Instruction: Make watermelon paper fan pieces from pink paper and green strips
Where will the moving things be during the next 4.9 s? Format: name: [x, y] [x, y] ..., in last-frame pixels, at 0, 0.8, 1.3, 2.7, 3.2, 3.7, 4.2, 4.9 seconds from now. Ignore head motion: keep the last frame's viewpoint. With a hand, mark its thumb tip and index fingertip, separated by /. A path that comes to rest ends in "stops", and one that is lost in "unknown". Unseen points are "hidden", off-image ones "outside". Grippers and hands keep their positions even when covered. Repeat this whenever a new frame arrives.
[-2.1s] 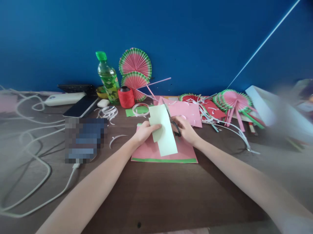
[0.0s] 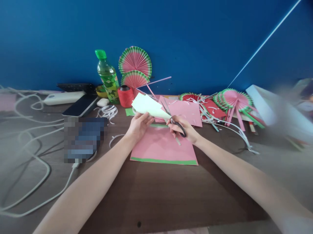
black-handled scissors: [172, 120] [172, 120] [172, 121] [185, 124] [180, 124] [179, 124] [181, 117] [188, 116]
pale green paper sheet: [151, 107] [154, 113] [154, 113] [153, 115] [160, 120] [160, 120] [152, 113] [143, 105]
short pale green paper strip: hidden hidden hidden [163, 119] [167, 127] [167, 128] [167, 139] [167, 139]
left hand: [150, 113]/[146, 112] [154, 116]/[153, 112] [154, 116]/[153, 112] [155, 116]/[154, 114] [160, 121]/[159, 119] [160, 121]/[159, 118] [152, 116]/[151, 114] [144, 110]/[142, 107]
right hand: [168, 126]/[170, 125] [169, 128]/[175, 129] [168, 129]/[173, 130] [185, 129]/[184, 133] [180, 131]/[181, 133] [180, 132]/[183, 133] [179, 125]/[178, 122] [190, 119]/[188, 112]

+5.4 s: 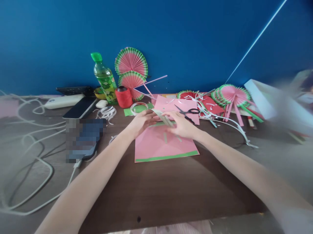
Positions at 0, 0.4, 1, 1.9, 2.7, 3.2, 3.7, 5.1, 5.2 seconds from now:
pale green paper sheet: [161, 116] [163, 101] [174, 104] [178, 106] stops
white tape roll: [139, 109] [141, 108] [143, 105] [159, 114] [158, 117] [160, 117] [159, 119] [152, 108] [153, 109]
left hand: [155, 118]/[156, 111] [143, 114]/[148, 109] [141, 113]/[142, 113] [157, 124]/[159, 122] [157, 122]/[159, 122] [158, 123]/[163, 120] [159, 120]/[160, 125] [144, 103]/[149, 107] [143, 104]/[149, 106]
right hand: [165, 129]/[161, 119] [172, 115]/[169, 103] [181, 113]/[176, 108] [170, 123]/[161, 111] [166, 120]/[169, 121] [167, 118]/[171, 113] [166, 120]/[169, 116] [169, 116]/[170, 117] [167, 121]/[169, 123]

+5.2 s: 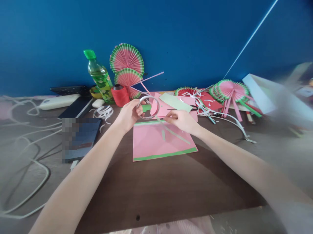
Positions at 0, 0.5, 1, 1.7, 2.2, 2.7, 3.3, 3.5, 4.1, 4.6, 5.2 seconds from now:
white tape roll: [149, 107] [142, 108] [138, 118] stops
long pale green paper strip: [175, 133] [184, 139] [190, 139] [180, 144] [175, 145] [172, 146] [167, 151] [166, 152] stops
short pale green paper strip: [163, 135] [163, 135] hidden hidden hidden hidden hidden hidden hidden [157, 131] [151, 137]
left hand: [139, 102]/[145, 104] [143, 110]/[144, 114] [165, 132]/[158, 132] [151, 144]/[154, 141] [151, 142]/[154, 141] [149, 146]/[151, 141] [146, 153]/[143, 145] [144, 154]/[145, 146] [145, 153]/[146, 145] [143, 152]/[145, 145] [147, 142]/[142, 143]
right hand: [164, 119]/[167, 121] [170, 127]/[170, 128] [176, 136]/[176, 135] [163, 143]/[165, 144] [157, 147]/[155, 148] [157, 149]/[157, 147] [158, 149]/[160, 146] [158, 150]/[160, 147] [158, 150]/[160, 148] [155, 132]/[157, 133] [156, 128]/[155, 129]

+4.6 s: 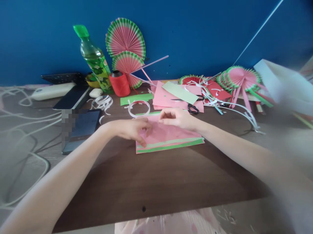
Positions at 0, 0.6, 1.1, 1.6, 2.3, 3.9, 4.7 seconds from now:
short pale green paper strip: [160, 122] [154, 128] [149, 144] [148, 145] stops
left hand: [146, 143]/[147, 136] [151, 133]/[145, 135] [149, 142]/[143, 146] [147, 144]/[142, 147] [146, 144]/[144, 147] [143, 144]/[139, 145] unknown
right hand: [159, 123]/[161, 123] [161, 118]/[159, 119] [159, 126]/[159, 129] [158, 132]/[158, 134] [160, 138]/[154, 141] [164, 143]/[156, 150] [164, 143]/[154, 149]

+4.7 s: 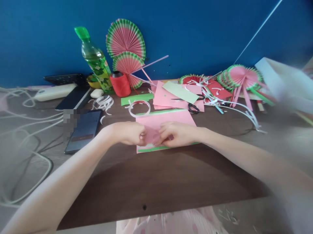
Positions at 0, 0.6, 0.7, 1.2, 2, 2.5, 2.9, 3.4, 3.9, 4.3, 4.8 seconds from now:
black-handled scissors: [189, 103] [189, 103] [189, 103] [189, 103] [189, 103] [189, 103] [189, 103] [189, 103] [189, 103] [188, 101] [194, 99]
white tape roll: [139, 109] [139, 109] [139, 109] [143, 106] [151, 111] [153, 112] [156, 113] [155, 110] [153, 109] [154, 106] [150, 107]
right hand: [164, 142]/[155, 149] [163, 143]/[156, 148] [162, 143]/[155, 147] [161, 119]/[159, 118] [163, 119]/[159, 116] [164, 115]/[161, 110] [163, 114]/[165, 116] [164, 115]/[166, 120] [164, 111]/[166, 114] [190, 107]/[189, 99] [197, 105]/[195, 93]

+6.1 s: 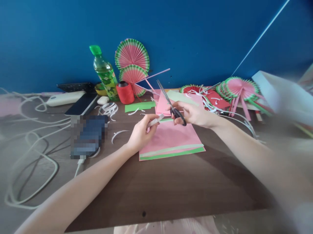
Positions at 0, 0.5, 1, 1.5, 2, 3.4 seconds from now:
black-handled scissors: [172, 107] [167, 112] [170, 110] [169, 111] [171, 110] [190, 124]
left hand: [155, 125]/[157, 119] [159, 126]/[151, 116] [158, 126]/[151, 117] [156, 124]/[153, 118] [155, 125]/[154, 120] [161, 128]/[162, 125]
right hand: [174, 121]/[167, 110] [165, 125]/[163, 114] [166, 119]/[163, 112] [165, 122]/[164, 113] [167, 117]/[164, 113] [193, 130]/[187, 129]

